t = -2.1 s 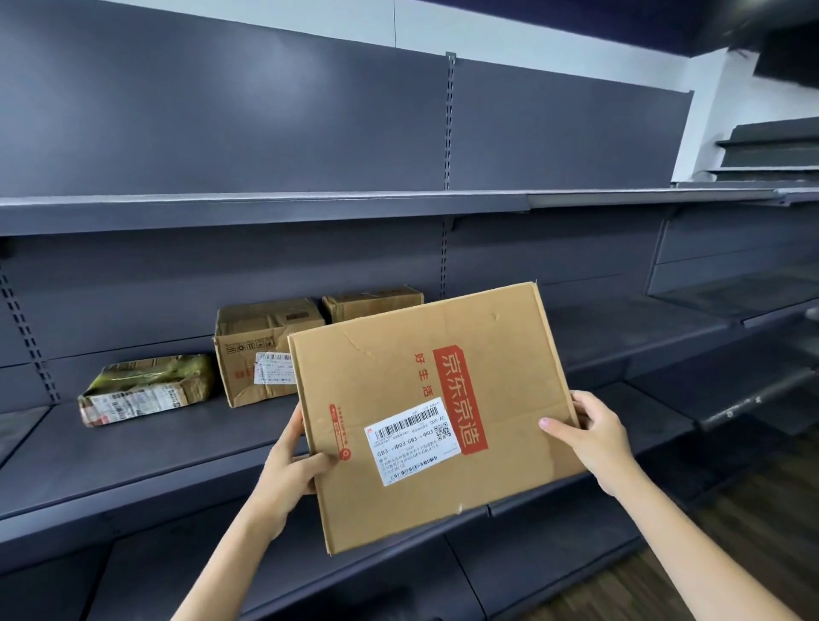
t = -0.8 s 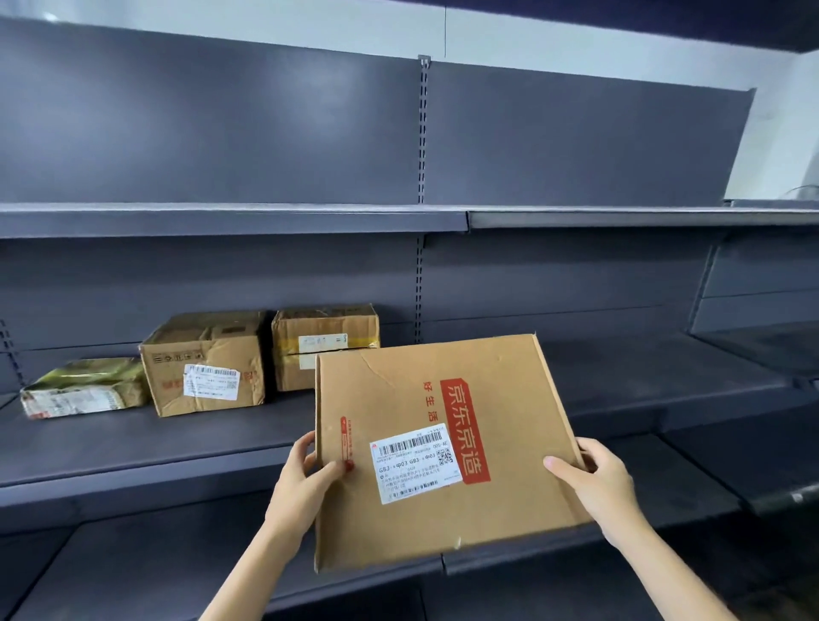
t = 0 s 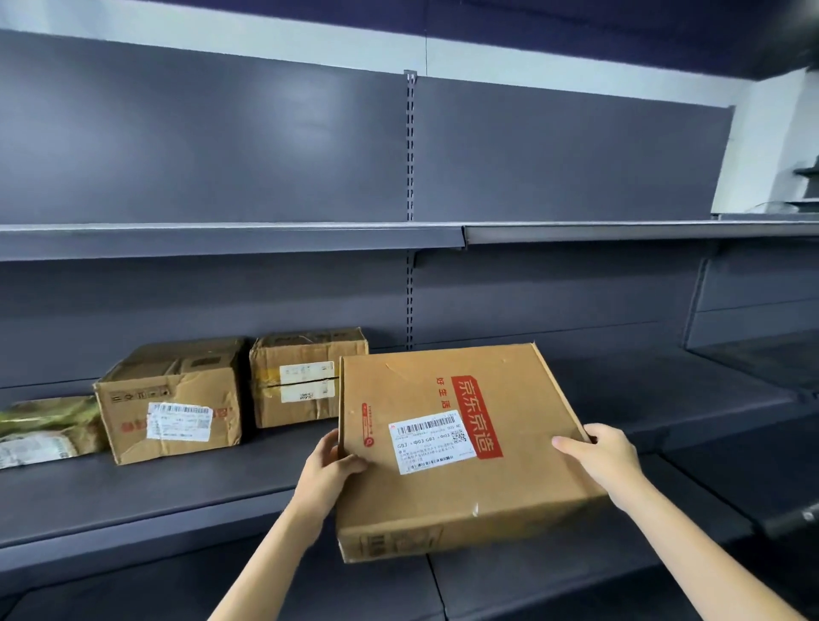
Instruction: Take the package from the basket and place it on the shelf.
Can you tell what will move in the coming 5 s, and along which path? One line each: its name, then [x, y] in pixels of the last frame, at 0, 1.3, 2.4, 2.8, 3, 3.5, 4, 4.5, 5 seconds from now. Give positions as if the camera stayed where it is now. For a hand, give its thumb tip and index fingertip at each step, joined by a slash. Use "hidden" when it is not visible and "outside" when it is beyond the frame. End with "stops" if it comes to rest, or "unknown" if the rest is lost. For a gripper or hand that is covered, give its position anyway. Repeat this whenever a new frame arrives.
flat cardboard box with red logo: [458, 448] [466, 397] [461, 397] [462, 396] [462, 395] [471, 384] [476, 379] stops
left hand: [362, 459]/[354, 431] [414, 382]/[394, 370] [410, 374]/[402, 366] [409, 374]/[404, 366] [410, 373]/[402, 364] [398, 388]/[382, 386] [290, 527]/[292, 482] outside/[162, 566] outside
right hand: [551, 437]/[561, 441] [525, 359]/[534, 365] [519, 356]/[530, 360] [519, 356]/[530, 359] [519, 355]/[531, 359] [486, 389]/[487, 365] [390, 501]/[388, 468] [355, 566]/[358, 512] outside

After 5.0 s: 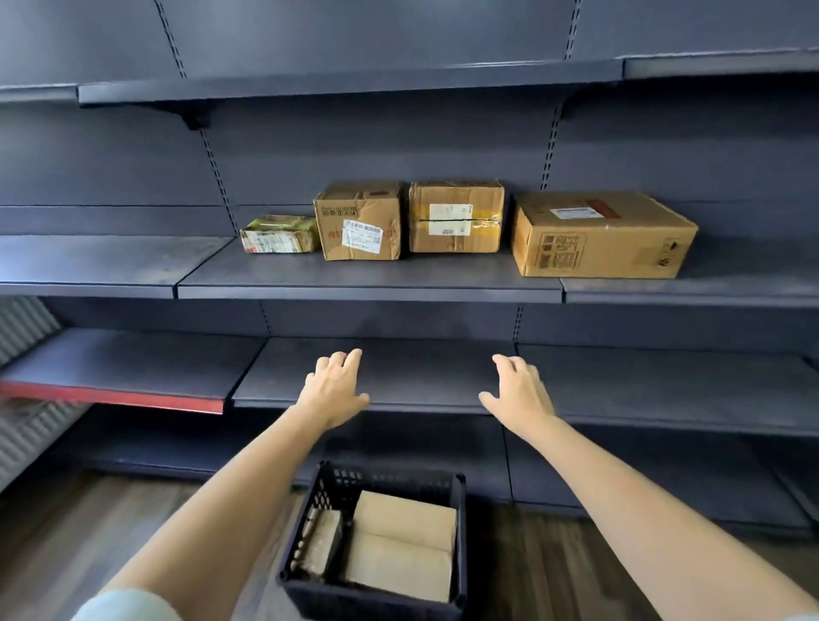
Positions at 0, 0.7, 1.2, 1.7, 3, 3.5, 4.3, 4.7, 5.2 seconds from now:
PICO cardboard box with shipping labels: [401, 545] [401, 545] [401, 545] [401, 545] [400, 538] [391, 506] [356, 382] [339, 325] [343, 273]
left hand: [365, 392]/[355, 348] [267, 432]/[269, 401] [299, 444]/[303, 429] [331, 518]/[326, 510] [353, 559]/[347, 555] [358, 514]/[354, 517] [281, 382]/[277, 398] [260, 361]/[246, 343] [267, 311]/[253, 294]
right hand: [484, 387]/[496, 355] [405, 423]/[419, 396] [404, 461]/[419, 434] [429, 537]/[447, 528] [428, 575]/[459, 571] [425, 548]/[452, 536] [400, 423]/[438, 402] [390, 365]/[423, 338] [398, 311]/[422, 289]

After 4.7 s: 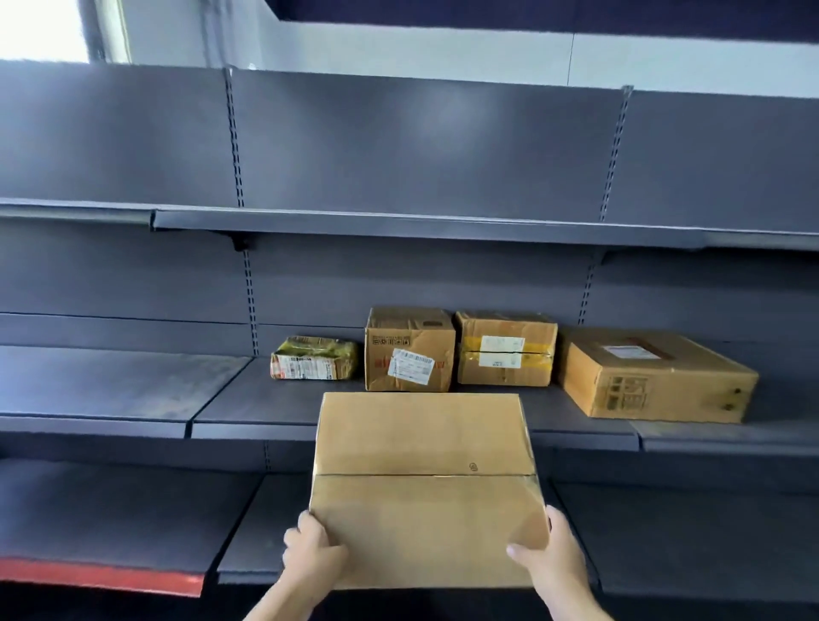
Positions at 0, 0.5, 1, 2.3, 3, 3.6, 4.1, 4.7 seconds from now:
PICO cardboard box with shipping labels: [425, 487] [427, 418] [425, 408] [418, 422] [429, 439] [433, 446] [463, 430] [478, 407]
left hand: [332, 546]/[304, 514] [341, 471]/[316, 444] [344, 450]/[323, 429] [298, 383]/[322, 433] [316, 413]/[333, 436] [323, 424]/[341, 444] [388, 391]/[401, 395] [376, 417]/[372, 414]
right hand: [507, 550]/[536, 508] [506, 472]/[526, 443] [497, 451]/[525, 419] [507, 490]/[529, 455] [514, 381]/[521, 387] [520, 420]/[533, 413] [573, 442]/[578, 441] [607, 472]/[591, 469]

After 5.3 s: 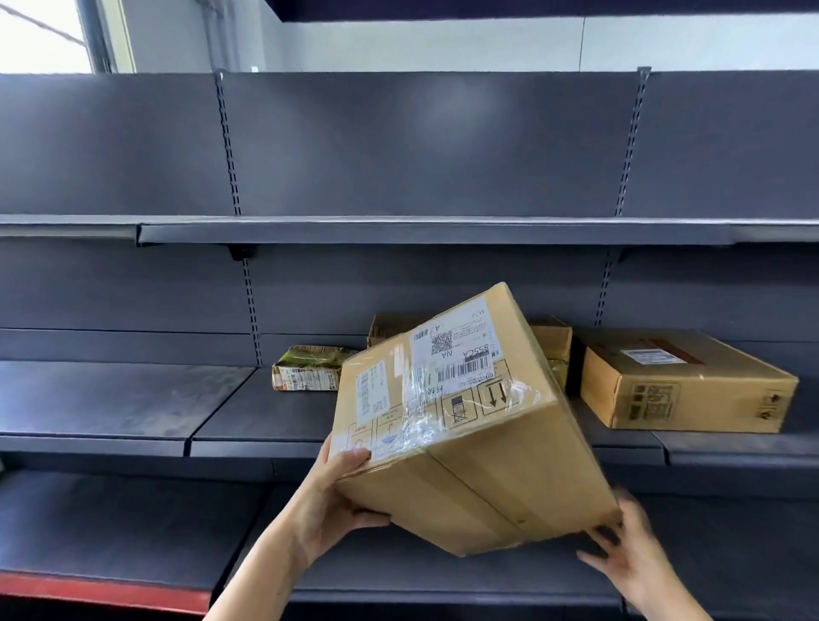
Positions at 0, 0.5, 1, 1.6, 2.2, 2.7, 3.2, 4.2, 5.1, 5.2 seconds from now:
PICO cardboard box with shipping labels: [467, 423] [478, 463] [470, 463] [423, 429] [425, 433] [439, 451] [424, 426] [292, 417] [80, 349] [83, 353]
left hand: [372, 463]/[376, 431] [388, 474]/[387, 430] [380, 528]/[355, 447] [342, 510]/[302, 426] [353, 507]/[313, 425] [360, 515]/[338, 431] [336, 478]/[321, 410] [211, 493]/[180, 426] [0, 406]/outside [9, 404]/outside
right hand: [609, 486]/[602, 480] [548, 444]/[561, 405] [571, 502]/[559, 422] [530, 476]/[533, 382] [514, 536]/[537, 397] [520, 555]/[533, 425] [497, 522]/[521, 402] [366, 488]/[386, 376] [118, 399]/[187, 312] [119, 403]/[184, 316]

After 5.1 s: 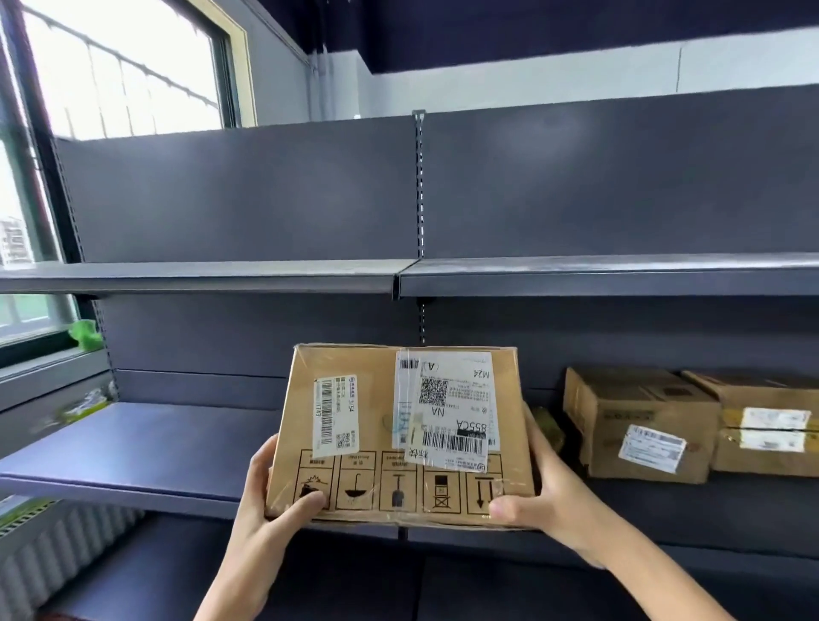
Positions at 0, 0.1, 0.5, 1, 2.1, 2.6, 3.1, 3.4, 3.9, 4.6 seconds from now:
PICO cardboard box with shipping labels: [403, 435] [401, 439] [406, 436] [471, 408] [561, 433] [531, 444] [528, 449] [541, 452] [510, 482] [496, 479]
left hand: [327, 509]/[298, 432] [324, 503]/[299, 434] [317, 485]/[306, 416] [381, 403]/[383, 346] [527, 547]/[488, 480] [490, 545]/[474, 484] [489, 557]/[474, 489] [493, 555]/[458, 476] [407, 460]/[407, 399] [414, 447]/[408, 404]
right hand: [483, 512]/[506, 386] [480, 517]/[503, 391] [475, 528]/[512, 406] [529, 410]/[521, 333] [595, 500]/[616, 460] [564, 501]/[607, 434] [548, 348]/[553, 310] [588, 362]/[586, 337] [612, 488]/[615, 470] [573, 504]/[589, 466]

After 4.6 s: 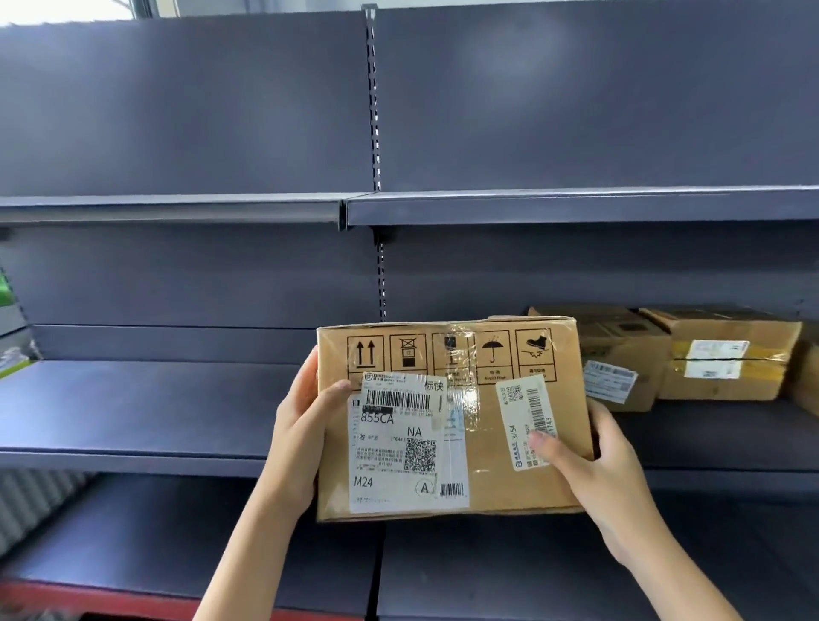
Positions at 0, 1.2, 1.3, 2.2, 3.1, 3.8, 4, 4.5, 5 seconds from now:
PICO cardboard box with shipping labels: [452, 419] [683, 492] outside hidden outside outside outside outside outside
left hand: [361, 389]/[355, 344] [553, 454]/[547, 370] [650, 476]/[638, 382] outside outside outside outside outside outside
right hand: [531, 440]/[549, 400] outside outside unknown

